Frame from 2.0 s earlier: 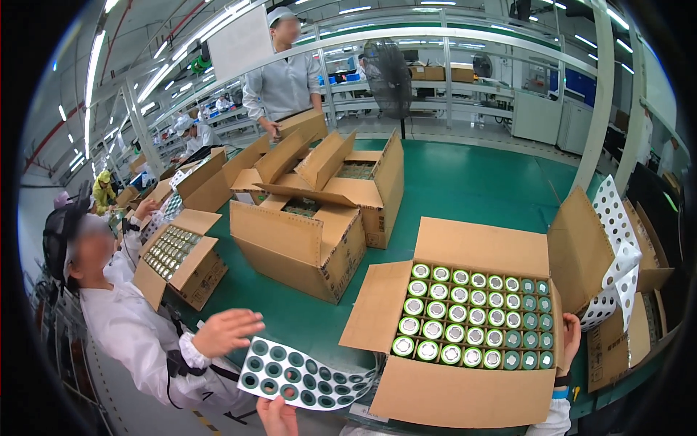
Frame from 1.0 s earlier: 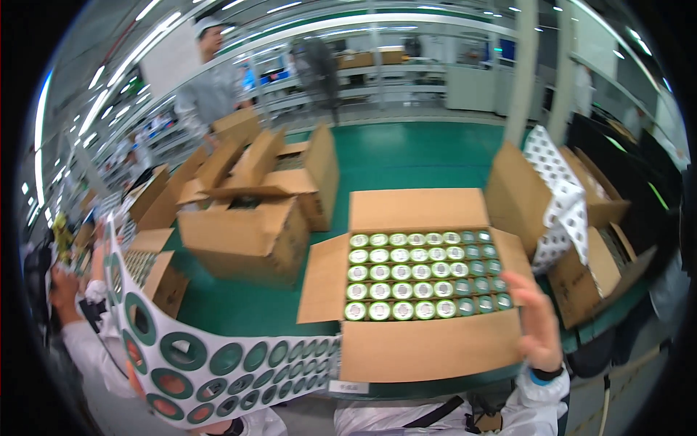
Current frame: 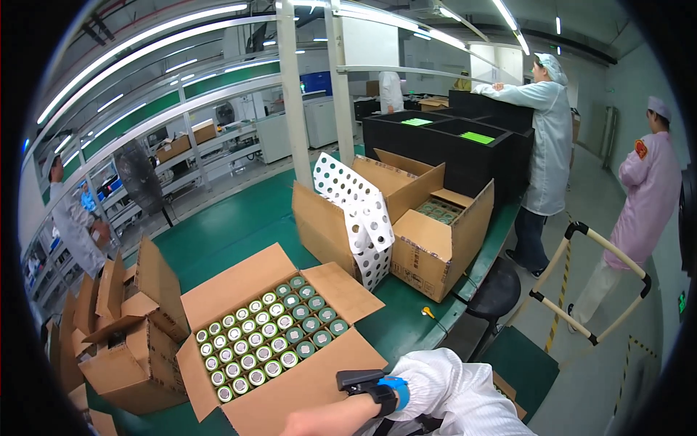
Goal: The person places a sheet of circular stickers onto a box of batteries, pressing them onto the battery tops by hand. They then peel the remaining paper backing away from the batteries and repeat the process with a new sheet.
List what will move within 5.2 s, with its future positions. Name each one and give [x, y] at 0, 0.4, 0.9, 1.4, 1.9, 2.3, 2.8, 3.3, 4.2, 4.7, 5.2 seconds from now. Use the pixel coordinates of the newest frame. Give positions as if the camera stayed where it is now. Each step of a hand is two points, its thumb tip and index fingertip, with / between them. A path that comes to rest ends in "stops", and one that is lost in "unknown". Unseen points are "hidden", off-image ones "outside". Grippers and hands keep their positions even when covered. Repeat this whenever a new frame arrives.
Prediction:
white sheet of green ring stickers: outside [295, 423] [496, 343] [386, 395] [266, 358] [326, 351] [427, 326] [329, 364] [400, 353] [307, 356] [393, 351]
left hand: [182, 431]/[182, 423] outside [164, 418]/[163, 410] [207, 343]/[195, 335] [212, 347]/[207, 336] [219, 370]/[216, 360] [256, 394]/[256, 377] [244, 395]/[238, 366] outside [257, 386]/[258, 380] [247, 382]/[249, 379]
right hand: outside [410, 388]/[388, 386] [575, 267]/[567, 272] [365, 355]/[348, 365] [240, 323]/[226, 309] [294, 403]/[266, 384] [457, 324]/[422, 276] [298, 404]/[276, 383] [421, 340]/[403, 296] [299, 400]/[266, 377] [415, 358]/[383, 327]

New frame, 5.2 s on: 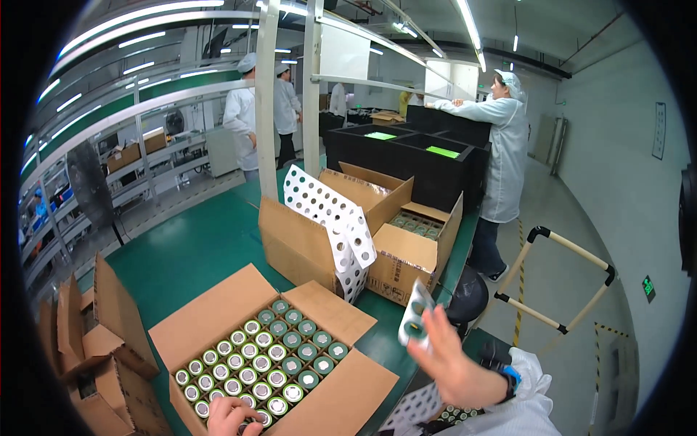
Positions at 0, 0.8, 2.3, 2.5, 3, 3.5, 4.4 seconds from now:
white sheet of green ring stickers: [416, 365] [250, 392] [271, 413] [273, 416] [263, 410] [264, 409] [273, 413]
single green ring sticker: hidden hidden [237, 375] [241, 377] [239, 379] [239, 380] [242, 330]
left hand: [255, 425]/[255, 421] [216, 409]/[212, 395] [234, 406]/[219, 393] stops
right hand: [434, 368]/[408, 344] [230, 360]/[219, 340] [242, 375]/[231, 357] [245, 381]/[239, 369] [241, 377]/[237, 369] [241, 377]/[239, 370] [245, 341]/[244, 337]

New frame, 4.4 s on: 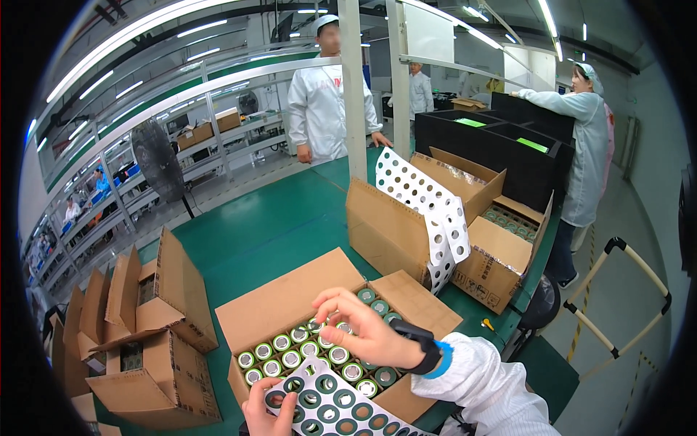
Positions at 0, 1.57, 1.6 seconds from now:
right hand: [325, 335]/[324, 331] [353, 335]/[360, 336] [353, 336]/[360, 337]

